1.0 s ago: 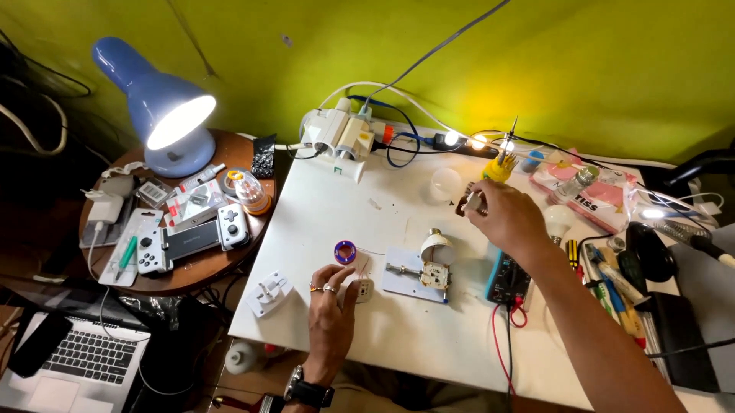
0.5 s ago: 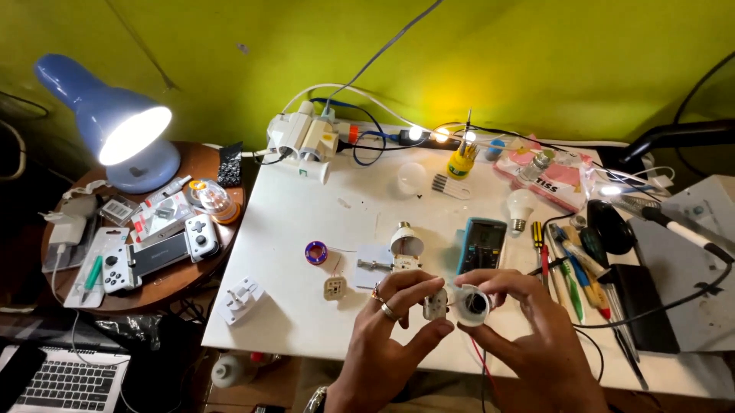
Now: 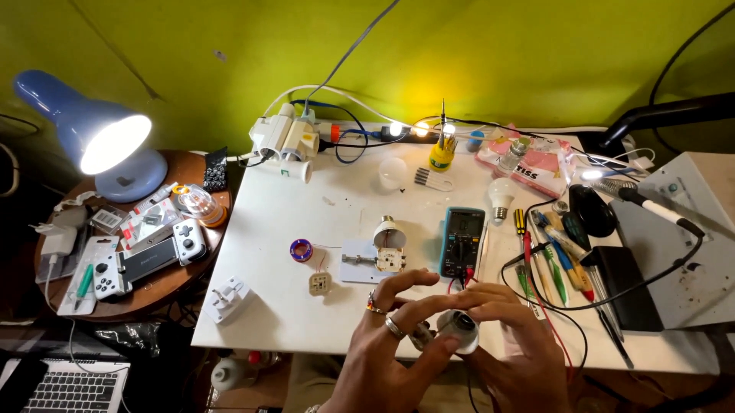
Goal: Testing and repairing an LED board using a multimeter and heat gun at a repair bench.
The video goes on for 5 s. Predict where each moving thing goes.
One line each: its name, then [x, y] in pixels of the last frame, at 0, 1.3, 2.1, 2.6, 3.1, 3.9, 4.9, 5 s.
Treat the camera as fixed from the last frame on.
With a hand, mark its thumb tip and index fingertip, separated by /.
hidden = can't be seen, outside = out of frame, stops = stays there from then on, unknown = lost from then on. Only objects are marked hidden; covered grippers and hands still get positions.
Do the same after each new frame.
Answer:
opened white LED bulb base with wired circuit board: [451, 332] [455, 340] [453, 330] [448, 335] [446, 340] [458, 347] [459, 359] [459, 358]
left hand: [449, 337]/[455, 301] [438, 354]/[443, 343] [443, 348]/[444, 311] [441, 351]/[437, 312] [449, 363]/[439, 312] [457, 364]/[447, 315] [457, 376]/[454, 330] [460, 379]/[455, 330]
right hand: [454, 337]/[472, 316] [457, 349]/[454, 346] [455, 335]/[452, 332] [468, 339]/[463, 337] [468, 337]/[464, 336] [470, 349]/[475, 348] [476, 356]/[477, 360] [476, 358]/[486, 364]

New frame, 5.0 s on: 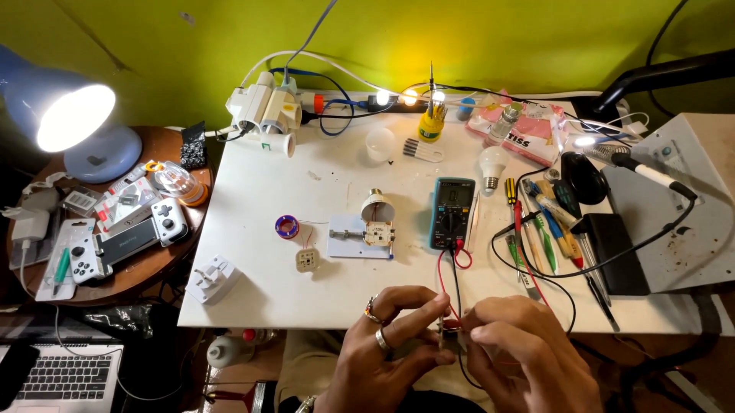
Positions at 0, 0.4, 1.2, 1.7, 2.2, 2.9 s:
opened white LED bulb base with wired circuit board: [448, 330] [449, 329] [451, 316] [444, 290] [437, 291] [432, 284]
left hand: [450, 351]/[444, 302] [454, 353]/[442, 301] [448, 329]/[431, 282] [434, 293]/[420, 261] [413, 287]/[412, 266] [404, 286]/[405, 256]
right hand: [465, 329]/[476, 335] [473, 341]/[475, 333] [467, 309]/[464, 294] [560, 262]/[554, 253] [493, 237]/[490, 224] [476, 229]/[473, 219]

